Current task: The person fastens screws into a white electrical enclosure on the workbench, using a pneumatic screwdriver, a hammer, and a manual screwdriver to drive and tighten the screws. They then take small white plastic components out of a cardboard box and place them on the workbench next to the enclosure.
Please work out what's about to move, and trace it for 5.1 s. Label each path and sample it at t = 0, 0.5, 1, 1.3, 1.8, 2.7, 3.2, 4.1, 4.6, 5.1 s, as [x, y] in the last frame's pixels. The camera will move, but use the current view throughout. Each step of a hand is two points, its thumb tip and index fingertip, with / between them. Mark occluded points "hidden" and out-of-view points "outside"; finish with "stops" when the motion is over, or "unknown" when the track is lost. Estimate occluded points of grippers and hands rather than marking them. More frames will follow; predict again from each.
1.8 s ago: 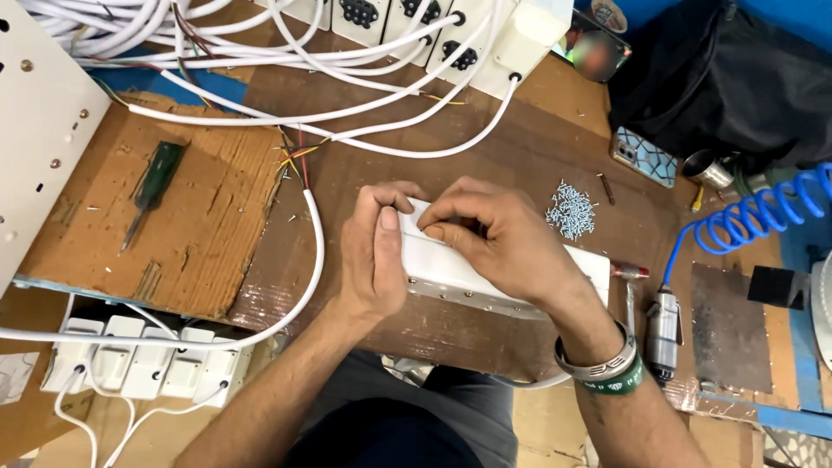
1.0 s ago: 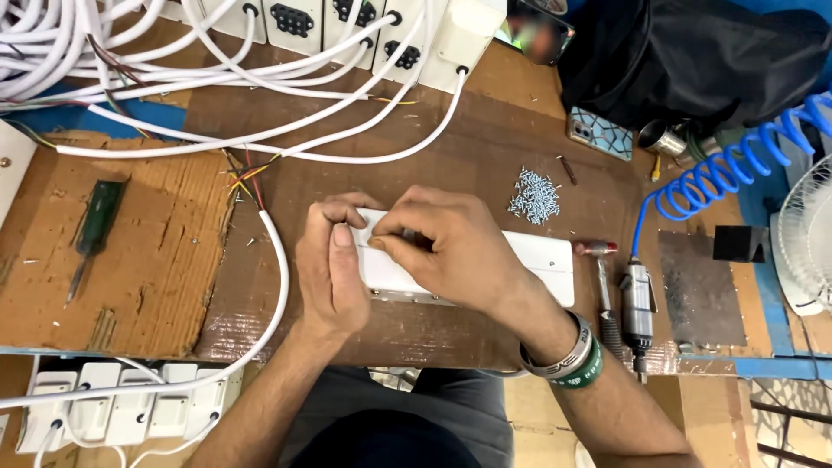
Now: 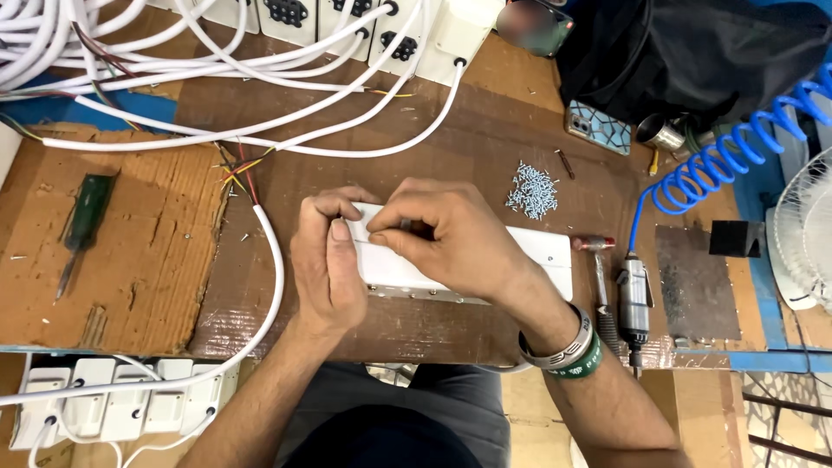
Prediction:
right hand: [376, 238]/[371, 227] [369, 240]/[375, 234] [378, 245]/[375, 225] [377, 236]/[377, 225] [375, 245]/[380, 218] [378, 241]/[387, 231] [379, 245]/[379, 234] stops

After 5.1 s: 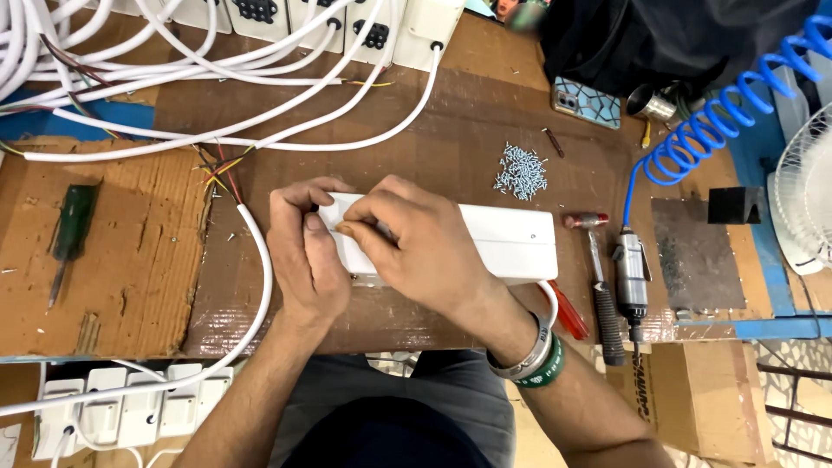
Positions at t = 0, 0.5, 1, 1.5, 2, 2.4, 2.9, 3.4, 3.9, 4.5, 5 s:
white rectangular electrical enclosure: [439, 241] [436, 248] [443, 256] [446, 258] [441, 254] [444, 247] [437, 240] [440, 241] [438, 241] stops
silver pneumatic screwdriver: [630, 277] [630, 277] [630, 277] [631, 283] [754, 234] [592, 133] [463, 116] [424, 119] [430, 142] [443, 112] [397, 101]
left hand: [313, 218]/[325, 202] [310, 223]/[322, 199] [334, 223]/[342, 193] [336, 223]/[351, 202] [337, 218]/[341, 183] [331, 220]/[348, 191] [326, 217]/[341, 188] stops
right hand: [350, 230]/[354, 220] [366, 264]/[371, 221] [605, 261]/[623, 246] [610, 284]/[647, 280] [755, 246]/[688, 230] [490, 142]/[475, 119] [378, 134]/[373, 113] [338, 202]/[315, 146] [341, 210]/[336, 164] [372, 178]/[365, 127] [315, 182]/[315, 143]

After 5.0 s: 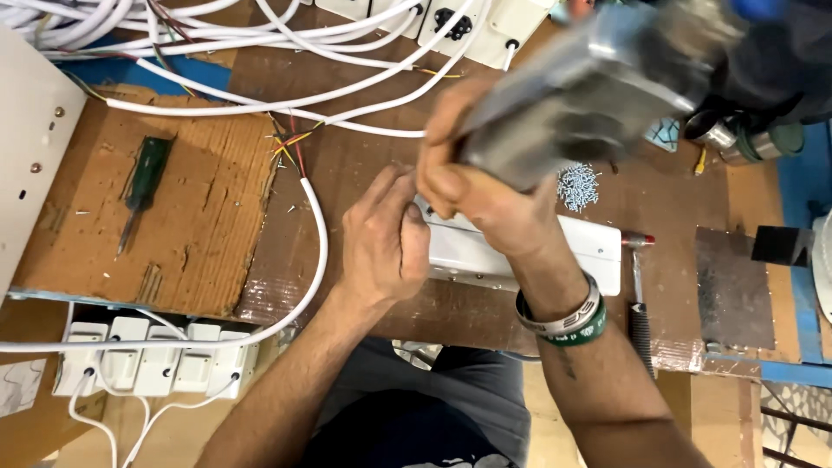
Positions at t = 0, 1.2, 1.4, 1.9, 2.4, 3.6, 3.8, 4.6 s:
white rectangular electrical enclosure: [517, 247] [518, 251] [516, 252] [517, 259] [520, 273] [514, 268] stops
silver pneumatic screwdriver: [566, 110] [546, 68] [541, 59] [763, 131] [704, 309] [699, 328] stops
left hand: [411, 212]/[427, 184] [408, 212]/[429, 178] [407, 214]/[424, 184] [435, 228]/[439, 213] [438, 240]/[432, 228] [424, 242]/[427, 219] [431, 249]/[449, 198] [424, 238]/[423, 188]
right hand: [441, 177]/[444, 139] [444, 121]/[446, 69] [475, 72]/[458, 37] [679, 123]/[657, 85] [677, 311]/[703, 313] [408, 297]/[430, 196] [406, 296]/[434, 205] [412, 289]/[433, 211]

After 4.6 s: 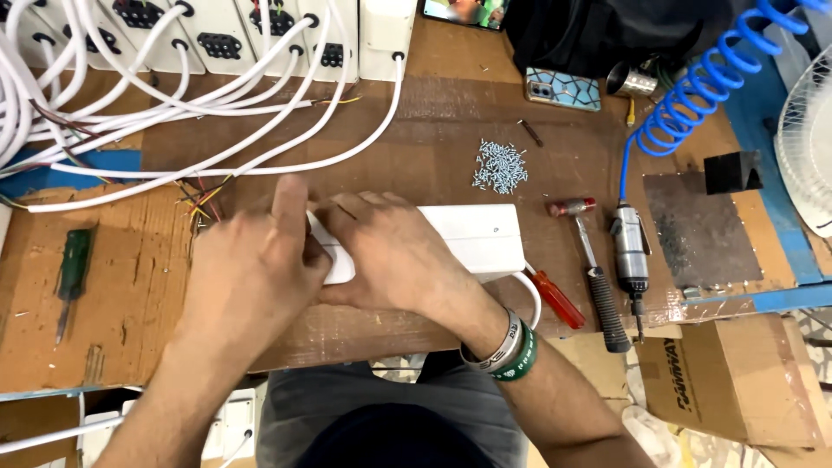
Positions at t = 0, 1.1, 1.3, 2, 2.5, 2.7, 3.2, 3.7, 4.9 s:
left hand: [315, 240]/[293, 194] [332, 256]/[311, 209] [299, 254]/[290, 210] [285, 245]/[294, 210] [285, 245]/[295, 210] [284, 246]/[294, 208] [289, 248]/[299, 210] [294, 246]/[299, 206] [292, 229]/[309, 216]
right hand: [317, 292]/[317, 213] [319, 293]/[323, 202] [316, 292]/[310, 205] [317, 243]/[320, 231] [313, 240]/[318, 226] [315, 234]/[318, 222] [272, 186]/[266, 141] [324, 306]/[335, 204] [593, 172]/[595, 158]

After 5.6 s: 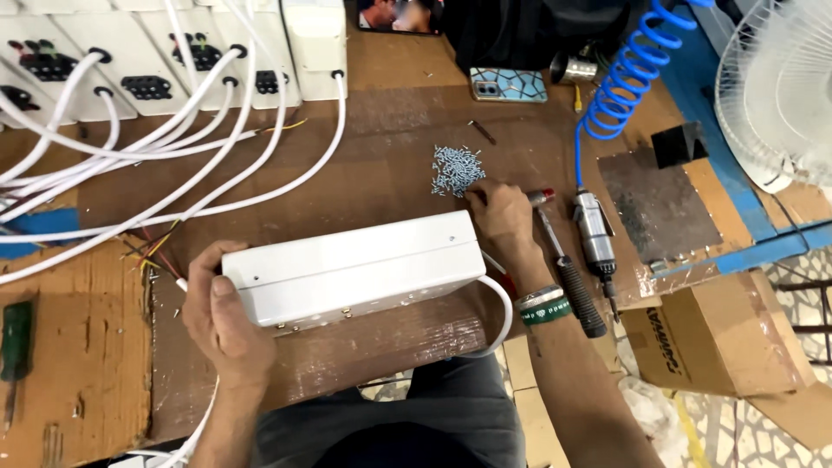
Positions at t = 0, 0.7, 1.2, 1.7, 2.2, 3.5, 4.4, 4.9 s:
white rectangular electrical enclosure: [356, 269] [327, 276] [323, 280] [332, 279] [355, 272] [339, 276] stops
small silver screw: hidden [356, 213] [226, 283] hidden hidden [225, 287] stops
left hand: [218, 279]/[236, 249] [196, 282]/[218, 254] [189, 289]/[210, 257] [190, 290]/[216, 256] [218, 292]/[239, 259] [197, 286]/[220, 252] [190, 289]/[218, 254] [191, 292]/[218, 256]
right hand: [470, 194]/[472, 192] [370, 214]/[367, 205] [231, 285]/[237, 272] [234, 298]/[227, 282] [266, 291]/[262, 278] [230, 293]/[231, 282] [229, 298]/[240, 285] [233, 298]/[225, 288]

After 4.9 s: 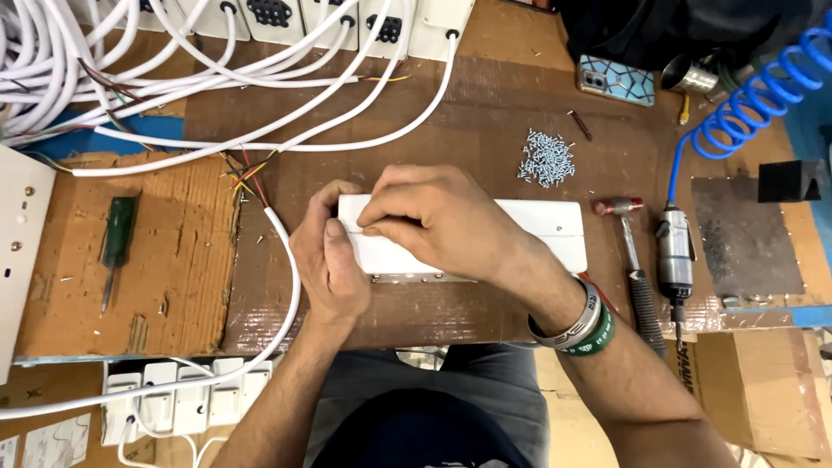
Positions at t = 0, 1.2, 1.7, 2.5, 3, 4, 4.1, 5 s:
right hand: [370, 233]/[363, 222] [367, 232]/[375, 223] [373, 230]/[360, 193] [367, 233]/[366, 194] [366, 227]/[374, 209] [362, 224]/[375, 207] [360, 227]/[372, 206] [367, 233]/[368, 203]

